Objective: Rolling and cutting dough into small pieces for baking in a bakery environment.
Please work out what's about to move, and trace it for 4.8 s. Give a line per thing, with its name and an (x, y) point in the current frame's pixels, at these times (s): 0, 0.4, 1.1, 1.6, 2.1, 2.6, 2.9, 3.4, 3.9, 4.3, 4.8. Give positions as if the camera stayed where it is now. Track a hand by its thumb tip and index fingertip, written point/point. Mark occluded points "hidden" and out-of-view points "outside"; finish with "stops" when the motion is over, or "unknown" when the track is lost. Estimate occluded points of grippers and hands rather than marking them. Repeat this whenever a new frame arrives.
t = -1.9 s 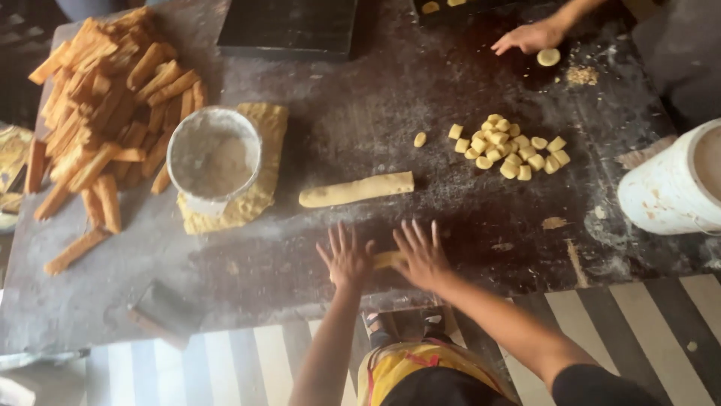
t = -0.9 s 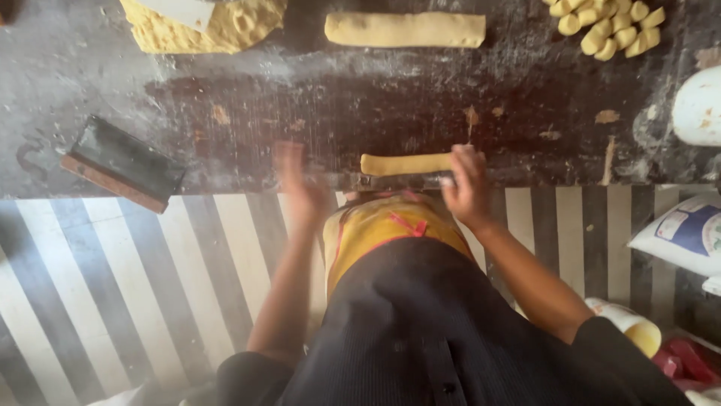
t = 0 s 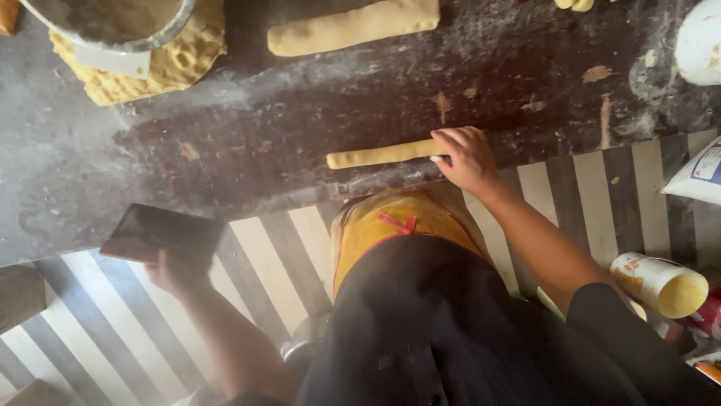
short thin dough rope: (390, 153) (400, 150) (412, 143) (407, 148) (409, 152) (446, 164) (438, 161) (459, 179) (459, 179) (459, 179) (421, 159)
metal dough scraper with wooden handle: (161, 237) (375, 179) (464, 140) (451, 151) (443, 125) (447, 168) (425, 142) (424, 135) (457, 175) (415, 184) (417, 153)
handful of cut dough pieces: hidden hidden hidden (462, 126) (453, 132) (443, 140) (482, 114) (551, 67) hidden hidden hidden
left hand: (158, 220)/(161, 221) (375, 195)/(355, 176) (455, 174)/(437, 149) (444, 184)/(421, 162) (439, 159)/(419, 136) (437, 199)/(417, 161) (424, 177)/(406, 156) (417, 160)/(400, 137) (434, 184)/(438, 151) (404, 176)/(415, 138) (412, 188)/(400, 129)
right hand: (433, 160)/(434, 134) (442, 166)/(440, 132) (450, 150)/(452, 132) (458, 125)/(445, 119) (430, 153)/(423, 136) (429, 150)/(431, 144) (418, 154)/(414, 137) (575, 35)/(538, 53) (538, 94)/(523, 92) (429, 166)/(430, 126) (411, 153)/(406, 140)

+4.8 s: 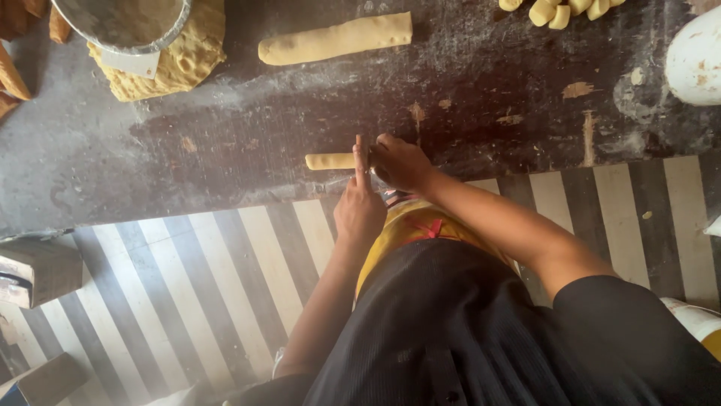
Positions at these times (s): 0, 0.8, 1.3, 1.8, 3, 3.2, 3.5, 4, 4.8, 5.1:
short thin dough rope: (339, 161) (332, 167) (336, 163) (323, 168) (342, 177) (338, 172) (332, 171) (355, 161) (350, 155) (350, 155)
metal dough scraper with wooden handle: (362, 161) (356, 163) (334, 172) (340, 152) (324, 201) (320, 206) (317, 209) (337, 172) (335, 166) (336, 164)
left hand: (368, 195)/(354, 141) (360, 197)/(346, 147) (341, 206)/(328, 149) (357, 178)/(331, 132) (332, 190)/(341, 177) (325, 207)/(316, 177) (319, 213)/(302, 197) (334, 197)/(327, 152) (341, 196)/(319, 153) (343, 197)/(323, 144)
right hand: (376, 165)/(370, 152) (359, 171)/(361, 154) (387, 160)/(381, 165) (351, 170)/(360, 158) (358, 175)/(354, 143) (344, 188)/(334, 148) (350, 177)/(344, 159) (370, 176)/(366, 145) (375, 154)/(375, 148) (352, 163)/(354, 143)

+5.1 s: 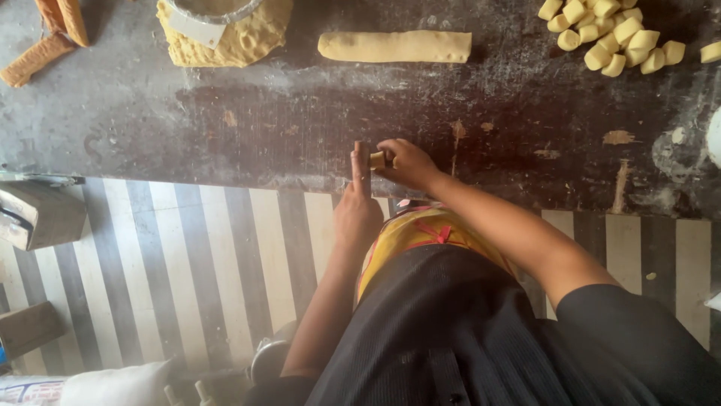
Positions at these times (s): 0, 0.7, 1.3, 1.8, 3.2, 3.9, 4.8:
short thin dough rope: (376, 160) (359, 163) (380, 165) (635, 86) hidden hidden hidden
metal dough scraper with wooden handle: (363, 167) (339, 179) (345, 165) (360, 191) (235, 187) (223, 187) (233, 170)
left hand: (364, 199)/(354, 146) (341, 200)/(318, 165) (365, 177)/(334, 140) (373, 186)/(368, 154) (247, 203)/(235, 196) (221, 197)/(204, 194) (231, 184)/(215, 182)
right hand: (375, 169)/(379, 151) (374, 170)/(378, 166) (374, 172)/(383, 163) (653, 77)/(665, 48) (325, 187)/(319, 181) (234, 132)/(223, 85) (264, 23)/(251, 11)

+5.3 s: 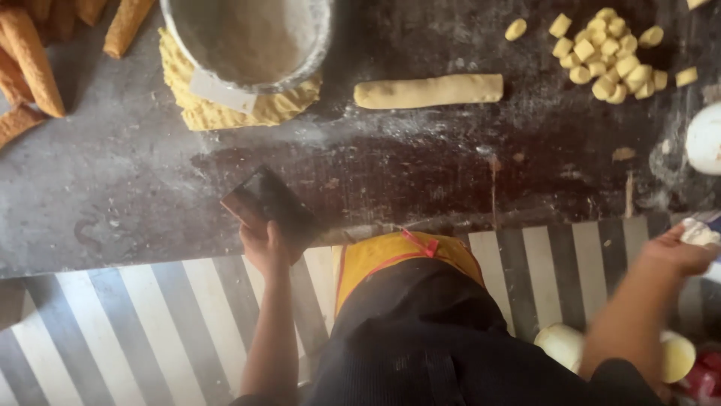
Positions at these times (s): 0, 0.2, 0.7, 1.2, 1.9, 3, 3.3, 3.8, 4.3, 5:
metal dough scraper with wooden handle: (268, 210) (272, 211) (254, 204) stops
long thick dough strip: (428, 91) (428, 91) (428, 91) (428, 91) (425, 73) (427, 138) (425, 83) (419, 166) (413, 110) (411, 149)
left hand: (273, 224)/(245, 217) (276, 223)/(250, 220) (248, 222)/(226, 213) (399, 128)/(397, 106) (439, 52)/(419, 22) (443, 129)/(425, 92) (439, 29)/(420, 2) (455, 210)/(440, 174) (445, 73)/(414, 50) (396, 141)/(375, 106)
right hand: (683, 213)/(680, 215) (470, 206)/(463, 197) (615, 179)/(632, 170) (459, 106)/(464, 83) (435, 61)/(442, 28) (436, 141)/(448, 110) (447, 45)/(467, 15) (466, 198)/(466, 166) (459, 84)/(465, 56) (421, 144)/(431, 103)

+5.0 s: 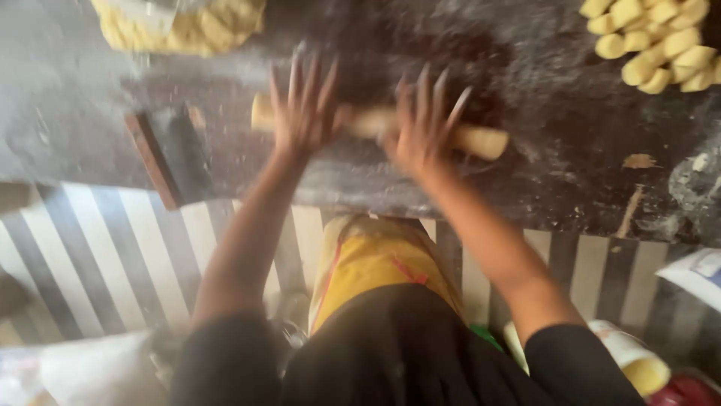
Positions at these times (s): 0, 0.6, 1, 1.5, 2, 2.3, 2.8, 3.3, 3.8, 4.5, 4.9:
long thick dough strip: (377, 124) (386, 170) (368, 101) (385, 157) (385, 99) (386, 136) (389, 138) (380, 159) (392, 148) (387, 183) (404, 164)
left hand: (351, 110)/(335, 60) (339, 208)/(337, 171) (327, 86)/(310, 33) (316, 183)/(311, 144) (335, 76)/(325, 23) (336, 147)/(339, 102) (414, 136)/(406, 82) (395, 185)/(390, 137) (446, 119)/(422, 72) (439, 216)/(440, 177) (464, 168)/(453, 124)
right hand: (383, 122)/(407, 74) (406, 218)/(405, 186) (387, 95)/(406, 46) (401, 197)/(397, 168) (414, 91)/(437, 46) (409, 169)/(423, 128) (457, 148)/(489, 109) (448, 191)/(468, 144) (486, 130)/(518, 84) (484, 217)/(504, 175) (506, 182)/(535, 134)

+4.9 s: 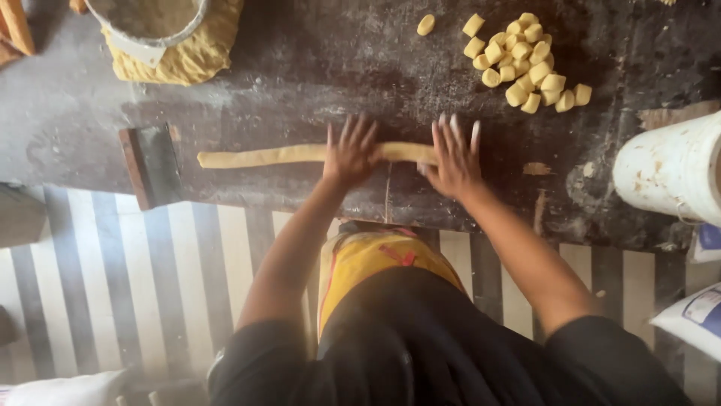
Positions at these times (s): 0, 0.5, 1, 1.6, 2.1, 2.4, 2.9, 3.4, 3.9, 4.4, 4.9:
long thick dough strip: (332, 152) (333, 169) (326, 175) (322, 130) (319, 179) (310, 148) (326, 170) (336, 172) (337, 183) (343, 153) (318, 176)
left hand: (384, 154)/(374, 123) (372, 179)/(365, 144) (348, 209)/(342, 180) (305, 118)/(288, 86) (259, 201)/(254, 170) (258, 134)/(245, 97) (206, 189)/(186, 166) (183, 206)/(161, 184) (194, 189)/(192, 174) (320, 137)/(311, 107) (310, 205)/(318, 181)
right hand: (420, 162)/(438, 123) (417, 184)/(436, 146) (423, 211)/(423, 186) (368, 129)/(372, 98) (343, 209)/(352, 184) (324, 141)/(345, 111) (351, 181)/(358, 151) (203, 172)/(198, 153) (371, 201)/(377, 177) (362, 146)/(379, 121) (377, 217)/(383, 185)

